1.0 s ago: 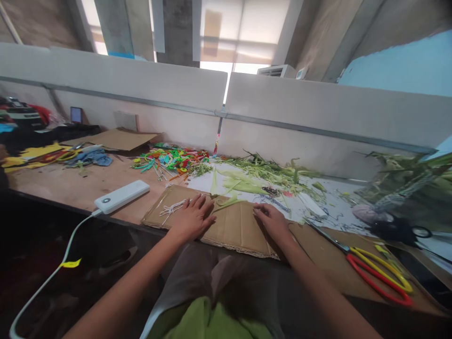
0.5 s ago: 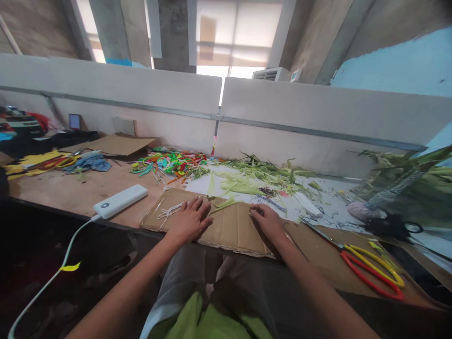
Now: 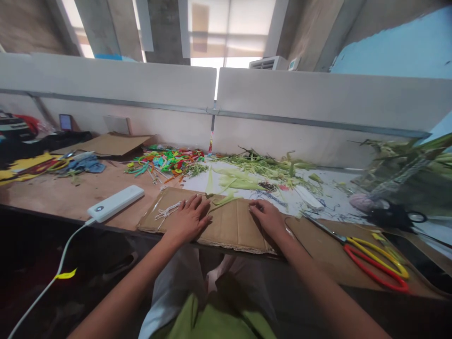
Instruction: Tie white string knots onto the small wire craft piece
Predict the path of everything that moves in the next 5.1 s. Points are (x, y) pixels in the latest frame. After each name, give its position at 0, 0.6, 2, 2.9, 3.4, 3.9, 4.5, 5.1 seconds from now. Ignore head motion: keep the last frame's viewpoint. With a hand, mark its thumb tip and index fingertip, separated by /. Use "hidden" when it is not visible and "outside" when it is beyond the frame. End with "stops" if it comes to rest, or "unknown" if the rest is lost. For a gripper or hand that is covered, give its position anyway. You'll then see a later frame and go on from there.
left hand: (210, 217)/(210, 203) (211, 217)/(210, 203) (207, 216)/(208, 201) (242, 193)/(243, 197) (240, 191)/(242, 191) (249, 201)/(254, 193) (250, 195)/(247, 198) (250, 195)/(248, 198)
right hand: (252, 207)/(249, 206) (252, 208)/(250, 207) (251, 206)/(248, 206) (257, 208)/(253, 210) (254, 204)/(252, 205) (251, 188)/(252, 190) (252, 189)/(251, 192) (252, 192)/(251, 194)

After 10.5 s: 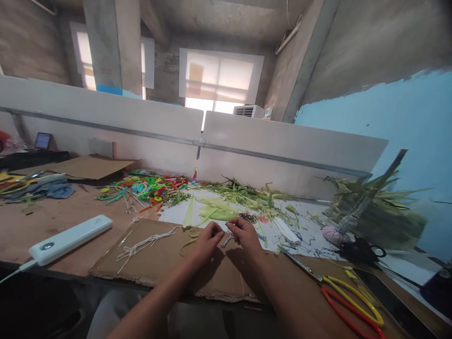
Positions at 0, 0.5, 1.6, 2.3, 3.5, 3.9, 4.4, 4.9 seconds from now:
small wire craft piece with white string: (227, 239) (225, 241) (226, 241) (227, 241) (231, 237) (231, 235) (234, 249) hidden
brown cardboard work mat: (194, 259) (194, 259) (194, 259) (194, 259) (194, 259) (185, 256) (174, 281) (173, 281)
left hand: (224, 231)/(221, 235) (220, 239)/(217, 241) (220, 237)/(220, 248) (219, 238)/(218, 247) (228, 285)/(230, 275) (226, 283)/(229, 281) (243, 319)/(244, 318) unknown

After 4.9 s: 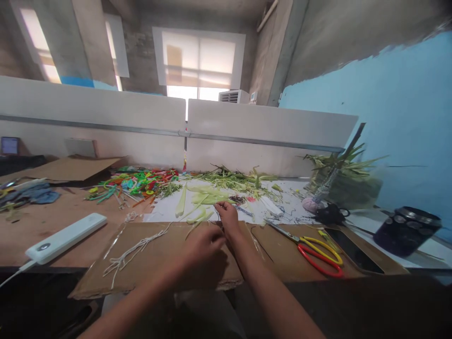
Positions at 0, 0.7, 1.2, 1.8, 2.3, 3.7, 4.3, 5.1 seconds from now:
right hand: (215, 205)/(215, 207) (209, 208)/(209, 209) (211, 206)/(213, 209) (235, 198)/(235, 200) (253, 196)/(252, 198) (214, 207)/(214, 209) (216, 207)/(215, 208) (216, 207)/(215, 205)

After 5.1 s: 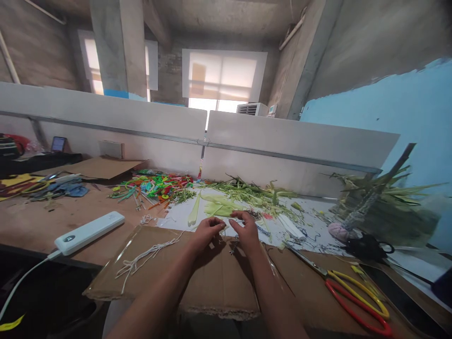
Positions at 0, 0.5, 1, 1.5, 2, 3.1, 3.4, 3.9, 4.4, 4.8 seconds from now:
small wire craft piece with white string: (231, 246) (228, 238) (227, 238) (226, 237) (226, 238) stops

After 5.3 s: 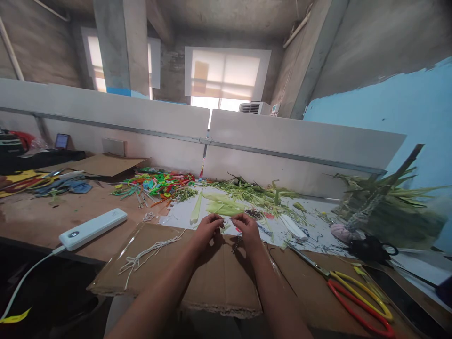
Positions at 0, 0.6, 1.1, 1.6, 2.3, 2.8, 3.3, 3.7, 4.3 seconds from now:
small wire craft piece with white string: (234, 244) (229, 234) (228, 236) (233, 245) (229, 240) (229, 239) (233, 245) stops

